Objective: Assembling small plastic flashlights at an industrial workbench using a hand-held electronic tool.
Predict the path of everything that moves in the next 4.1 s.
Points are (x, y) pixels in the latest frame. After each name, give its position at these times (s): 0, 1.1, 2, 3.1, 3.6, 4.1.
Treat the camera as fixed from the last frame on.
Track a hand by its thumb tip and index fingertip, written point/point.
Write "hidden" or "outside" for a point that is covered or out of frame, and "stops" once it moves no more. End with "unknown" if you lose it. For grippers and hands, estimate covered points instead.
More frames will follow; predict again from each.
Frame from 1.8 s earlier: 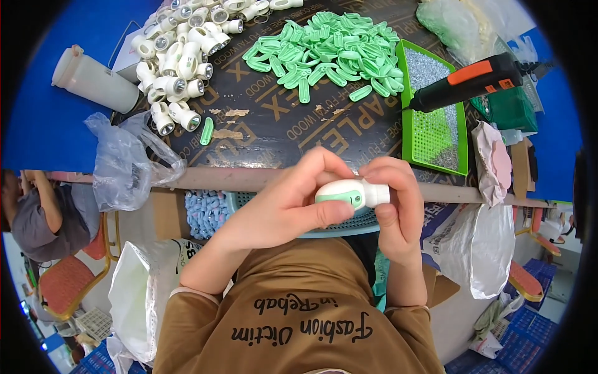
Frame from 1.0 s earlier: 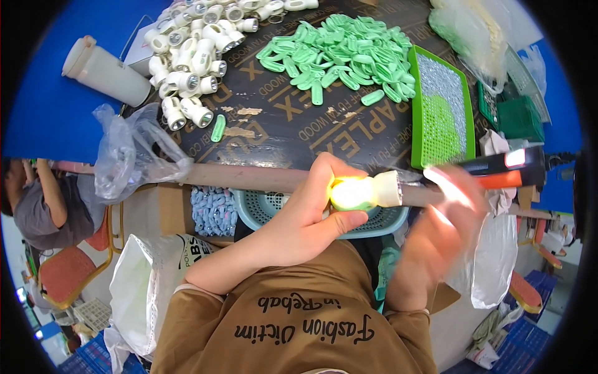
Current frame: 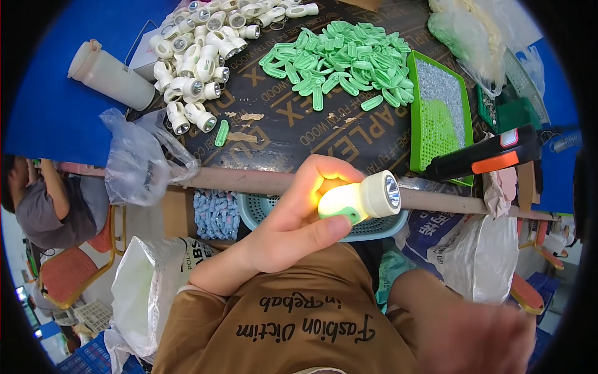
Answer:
white flashlight with green cover: (360, 200) (361, 198) (366, 195) (359, 184) (350, 182) (367, 179)
left hand: (345, 222)/(358, 179) (353, 218)/(359, 180) (343, 202)/(355, 182) (346, 186)/(347, 169) (326, 162)/(351, 168) (352, 195)/(361, 167)
right hand: outside (381, 225)/(391, 171) (376, 210)/(376, 175) unknown

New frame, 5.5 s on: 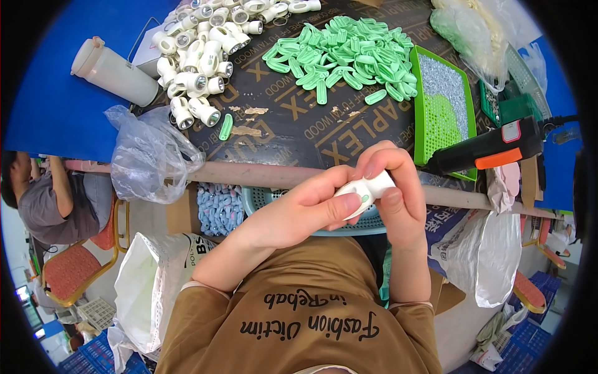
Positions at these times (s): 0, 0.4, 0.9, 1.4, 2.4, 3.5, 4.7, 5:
white flashlight with green cover: (363, 193) (364, 185) (364, 187) (363, 196) (358, 200) (331, 214) (326, 212) (326, 212)
black and orange electric screwdriver: (488, 148) (488, 148) (488, 148) (488, 148) (488, 148) (488, 148) (484, 174) (492, 189)
white keyring flashlight: (204, 111) (204, 111) (204, 111) (204, 111) (204, 111) (204, 111) (275, 111) (346, 149)
left hand: (356, 196)/(372, 187) (357, 194)/(370, 178) (361, 199)/(373, 186) (359, 209)/(372, 191) (353, 213)/(371, 186) (324, 230)/(329, 204) (255, 122)/(262, 88) (345, 178)/(358, 123)
right hand: (392, 191)/(366, 173) (391, 189)/(367, 166) (374, 199)/(380, 137) (379, 217)/(383, 138) (362, 220)/(375, 149) (500, 196)/(513, 187) (448, 181)/(473, 142) (450, 187)/(478, 158)

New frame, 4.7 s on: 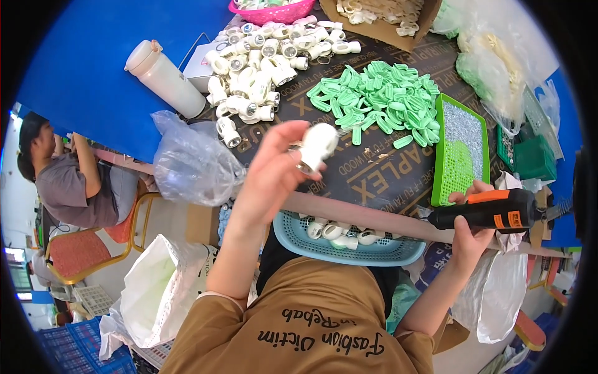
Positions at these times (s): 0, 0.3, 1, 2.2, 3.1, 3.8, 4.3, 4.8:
black and orange electric screwdriver: (486, 211) (490, 221) (524, 175) (521, 166) (494, 141) (477, 144) (507, 191) (520, 212)
white keyring flashlight: (317, 148) (372, 186) (381, 194) (383, 195) (382, 196) (380, 196) (399, 200) (365, 164)
left hand: (297, 154)/(305, 125) (369, 210)/(383, 164) (393, 200)/(399, 181) (397, 202)/(403, 183) (399, 202)/(403, 186) (397, 202)/(399, 188) (411, 215)/(412, 192) (319, 127)/(314, 123)
right hand: (456, 218)/(480, 183) (457, 223)/(483, 197) (532, 189)/(519, 148) (552, 199)/(515, 126) (541, 190)/(465, 102) (505, 190)/(440, 126) (538, 240)/(515, 140) (543, 235)/(527, 177)

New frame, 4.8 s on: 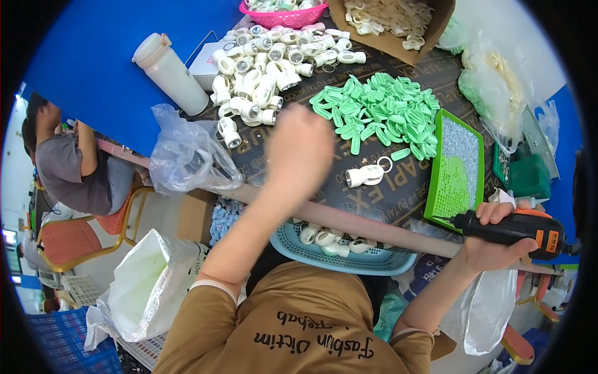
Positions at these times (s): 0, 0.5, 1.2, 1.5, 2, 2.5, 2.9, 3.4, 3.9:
black and orange electric screwdriver: (512, 230) (516, 223) (506, 186) (505, 186) (503, 184) (514, 189) (516, 219) (505, 217) (498, 219)
white keyring flashlight: (245, 108) (241, 102) (399, 212) (394, 209) (397, 213) (394, 217) (392, 214) stops
left hand: (322, 135)/(318, 132) (242, 111)/(240, 94) (397, 222)/(408, 201) (404, 229)/(407, 206) (408, 218)/(408, 200) (403, 220)/(401, 204) (406, 217)/(398, 204) stops
right hand: (534, 254)/(522, 197) (538, 243)/(522, 189) (515, 190)/(501, 163) (514, 188)/(500, 162) (514, 187)/(497, 161) (527, 198)/(508, 160) (545, 267)/(529, 181) (530, 274)/(509, 174) (514, 283)/(497, 178)

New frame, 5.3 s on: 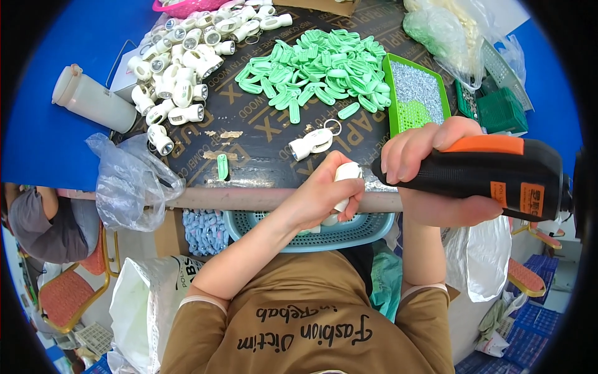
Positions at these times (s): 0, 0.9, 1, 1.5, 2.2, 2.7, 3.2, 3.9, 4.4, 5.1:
black and orange electric screwdriver: (472, 172) (513, 203) (512, 204) (506, 202) (507, 206) (509, 197) (493, 132) (480, 129) (501, 140) (451, 103)
white keyring flashlight: (346, 183) (350, 172) stops
white keyring flashlight: (186, 114) (186, 114) (186, 114) (186, 114) (181, 116) (244, 135) (317, 179) (314, 172) (320, 174) (324, 173)
green oval plastic cover: (222, 167) (222, 167) (222, 167) (291, 90) hidden hidden hidden hidden hidden hidden
left hand: (364, 184)/(354, 172) (349, 186)/(358, 163) (336, 191)/(348, 168) (286, 112)/(286, 94) (207, 120)/(200, 118) (246, 147)/(243, 114) (334, 209)/(338, 160) (326, 164)/(331, 150) (337, 174)/(338, 155) (341, 177)/(339, 158)
right hand: (499, 242)/(443, 135) (544, 239)/(528, 163) (543, 235)/(525, 166) (538, 230)/(517, 164) (537, 233)/(517, 172) (538, 225)/(519, 163) (508, 134)/(483, 106) (493, 127)/(470, 105) (535, 156)/(498, 99) (524, 132)/(406, 51)

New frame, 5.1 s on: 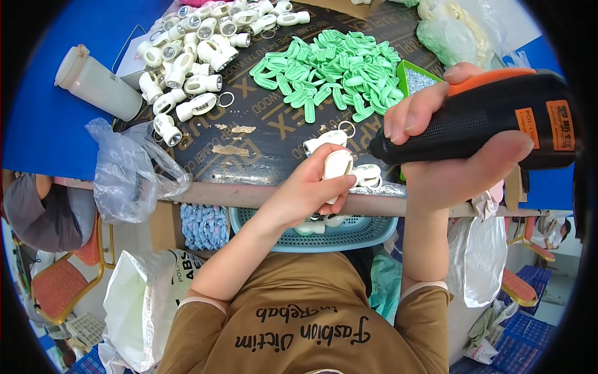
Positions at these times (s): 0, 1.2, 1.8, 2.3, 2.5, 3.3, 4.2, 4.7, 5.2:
black and orange electric screwdriver: (477, 122) (463, 132) (521, 200) (521, 201) (517, 171) (484, 131) (506, 147) (474, 133) (468, 126)
white keyring flashlight: (336, 174) (333, 177) (364, 143) (351, 147) stops
white keyring flashlight: (197, 106) (197, 106) (197, 106) (207, 101) (216, 111) (317, 166) (332, 174) stops
left hand: (354, 179)/(353, 160) (351, 181)/(349, 164) (371, 156)/(360, 136) (207, 117)/(203, 94) (221, 118)/(212, 102) (325, 158)/(333, 151) (345, 175)/(347, 157) (350, 180)/(350, 163) (352, 181)/(351, 162)
right hand: (538, 156)/(438, 66) (490, 172)/(395, 95) (554, 246)/(538, 153) (548, 230)/(535, 165) (543, 191)/(518, 134) (498, 129)/(476, 107) (543, 173)/(504, 104) (551, 218)/(444, 65) (533, 210)/(414, 72)

